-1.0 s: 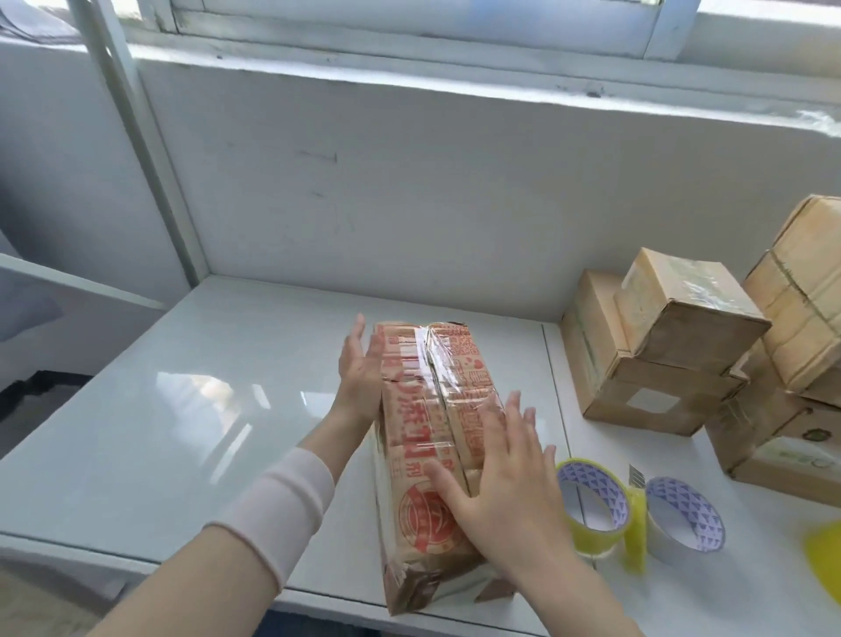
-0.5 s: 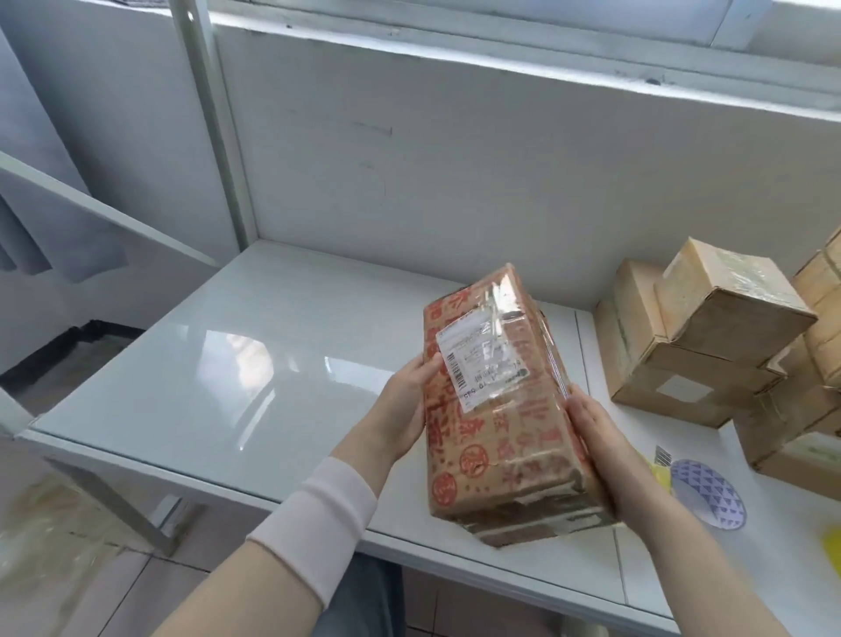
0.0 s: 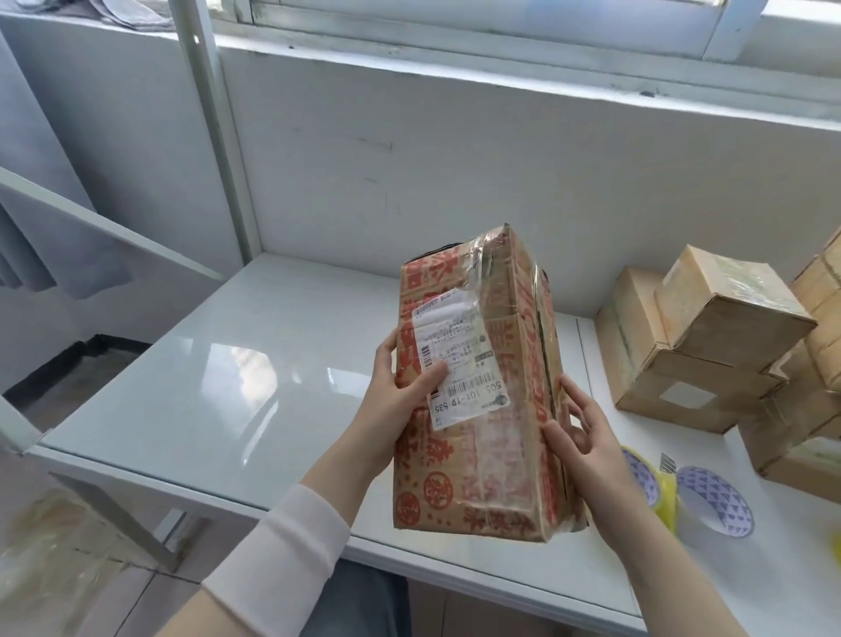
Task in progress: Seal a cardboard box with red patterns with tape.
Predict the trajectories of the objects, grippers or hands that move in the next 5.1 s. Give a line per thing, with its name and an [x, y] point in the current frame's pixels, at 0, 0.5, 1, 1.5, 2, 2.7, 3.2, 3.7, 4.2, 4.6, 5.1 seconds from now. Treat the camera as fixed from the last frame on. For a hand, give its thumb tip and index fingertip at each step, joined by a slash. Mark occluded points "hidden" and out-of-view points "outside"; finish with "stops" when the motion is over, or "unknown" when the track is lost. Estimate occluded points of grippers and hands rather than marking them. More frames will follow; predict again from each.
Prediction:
cardboard box with red patterns: [481, 390] [475, 401] [475, 413] [447, 411] [456, 401] [507, 389] [520, 336] [545, 354] [508, 462] [536, 382] [588, 333]
left hand: [446, 366]/[416, 327] [436, 378]/[443, 381] [407, 382]/[411, 375] [370, 388]/[414, 394] [377, 380]/[421, 391] [445, 349]/[451, 331] [426, 308]/[446, 305] [484, 339]/[457, 271] [476, 535]/[426, 426] [502, 430]/[479, 359] [552, 374]/[533, 316]
right hand: [537, 420]/[558, 372] [512, 406]/[526, 350] [514, 409]/[509, 394] [547, 402]/[539, 367] [534, 421]/[512, 408] [574, 381]/[513, 372] [606, 343]/[534, 340] [578, 359]/[608, 302] [505, 574]/[554, 473] [535, 467]/[560, 399] [581, 392]/[604, 348]

